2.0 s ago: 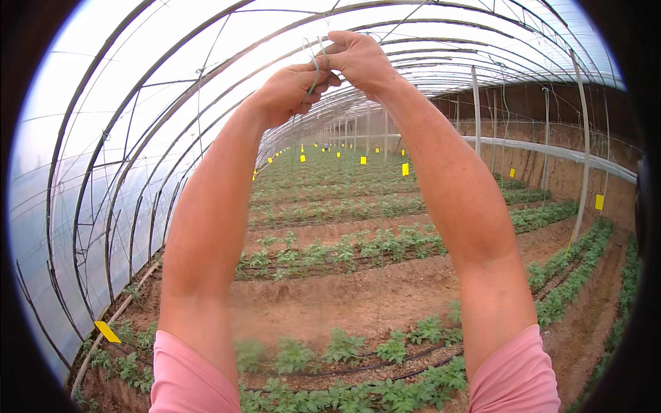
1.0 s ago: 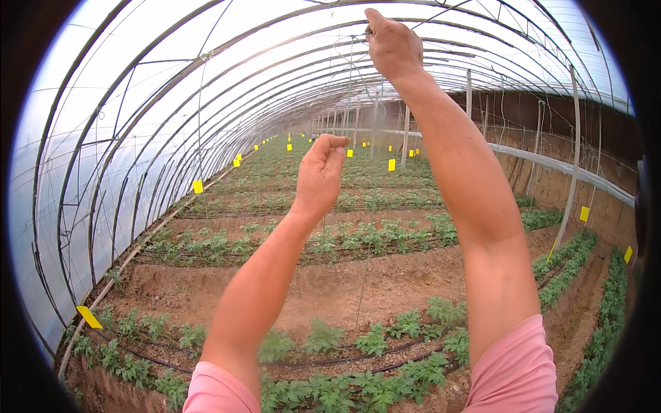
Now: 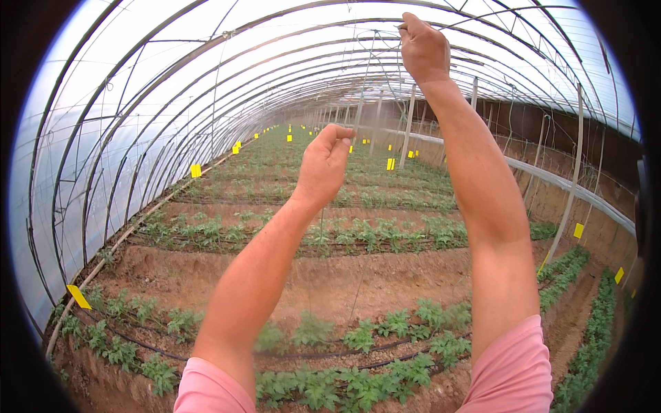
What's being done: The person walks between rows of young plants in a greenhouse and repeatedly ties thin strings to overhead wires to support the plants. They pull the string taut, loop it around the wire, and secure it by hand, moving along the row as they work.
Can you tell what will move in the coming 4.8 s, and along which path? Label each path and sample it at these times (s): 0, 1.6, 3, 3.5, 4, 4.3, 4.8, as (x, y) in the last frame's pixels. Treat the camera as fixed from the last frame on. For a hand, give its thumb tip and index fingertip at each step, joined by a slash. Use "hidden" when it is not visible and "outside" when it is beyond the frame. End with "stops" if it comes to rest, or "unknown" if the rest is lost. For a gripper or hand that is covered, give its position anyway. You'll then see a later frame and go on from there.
left hand: (346, 140)/(353, 137) (440, 305)/(459, 277) (88, 400)/(92, 403) unknown
right hand: (401, 31)/(403, 17) (432, 378)/(433, 376) (116, 395)/(111, 379) (63, 340)/(64, 341) (56, 308)/(56, 308) (39, 294)/(40, 295) (28, 278)/(29, 278)

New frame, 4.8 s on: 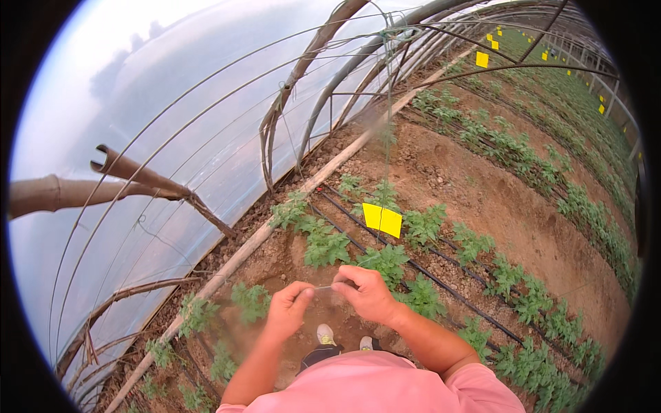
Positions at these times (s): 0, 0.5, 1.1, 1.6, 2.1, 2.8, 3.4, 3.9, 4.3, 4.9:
thin green string: (323, 287) (319, 244) (318, 307) (321, 300) (290, 156) (318, 56) (331, 53) (328, 62) (324, 70) (321, 79)
left hand: (314, 294)/(317, 289) (309, 248)/(309, 252) (316, 310)/(320, 290) (313, 305)/(313, 305) (262, 152)/(264, 154) (306, 35)/(317, 25) (319, 43)/(321, 41) (307, 27)/(314, 23) (303, 38)/(311, 48) (303, 75)/(308, 66)
right hand: (337, 287)/(341, 285) (333, 252)/(335, 254) (327, 309)/(332, 307) (333, 296)/(340, 295) (329, 166)/(333, 159) (321, 73)/(334, 59) (335, 63)/(354, 65) (349, 43)/(349, 43) (338, 59)/(338, 55) (332, 75)/(329, 70)

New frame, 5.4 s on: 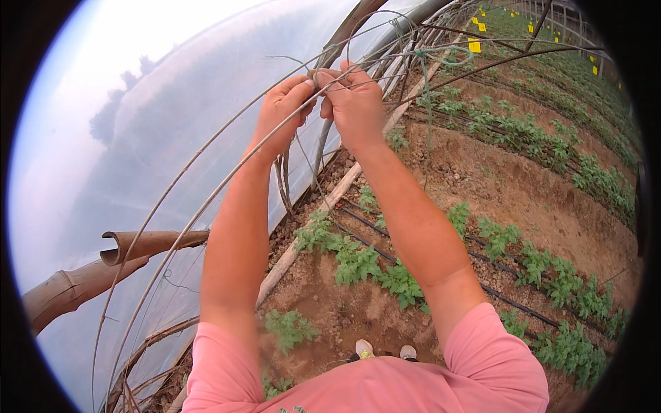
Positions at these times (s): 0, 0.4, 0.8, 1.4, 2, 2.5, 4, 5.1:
thin green string: (313, 75) (311, 79) (307, 98) (326, 186) (332, 336) hidden hidden hidden
left hand: (310, 81)/(321, 91) (300, 87)/(305, 90) (291, 131)/(296, 130) (320, 199)/(325, 200) (310, 400)/(313, 401) outside/(332, 411) outside outside
right hand: (321, 75)/(321, 77) (328, 68)/(335, 69) (337, 65)/(347, 66) (327, 129)/(327, 128) (360, 225)/(365, 218) (380, 164)/(387, 155) (246, 214)/(246, 209) (250, 399)/(254, 397)

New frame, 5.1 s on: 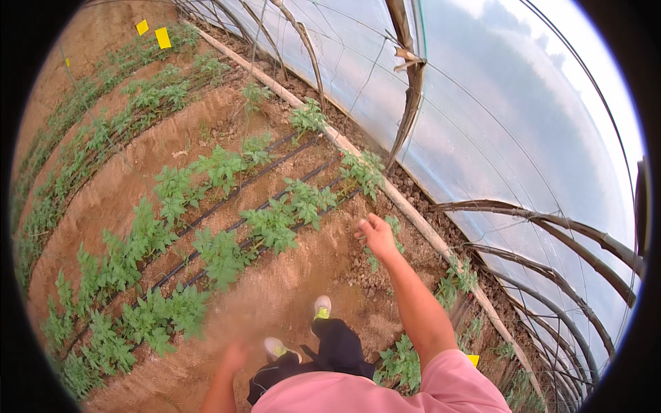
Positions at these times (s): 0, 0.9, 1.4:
left hand: (251, 349)/(246, 340) (281, 316)/(275, 316) (267, 334)/(263, 333)
right hand: (364, 222)/(363, 225) (312, 1)/(320, 3) (343, 11)/(357, 13)

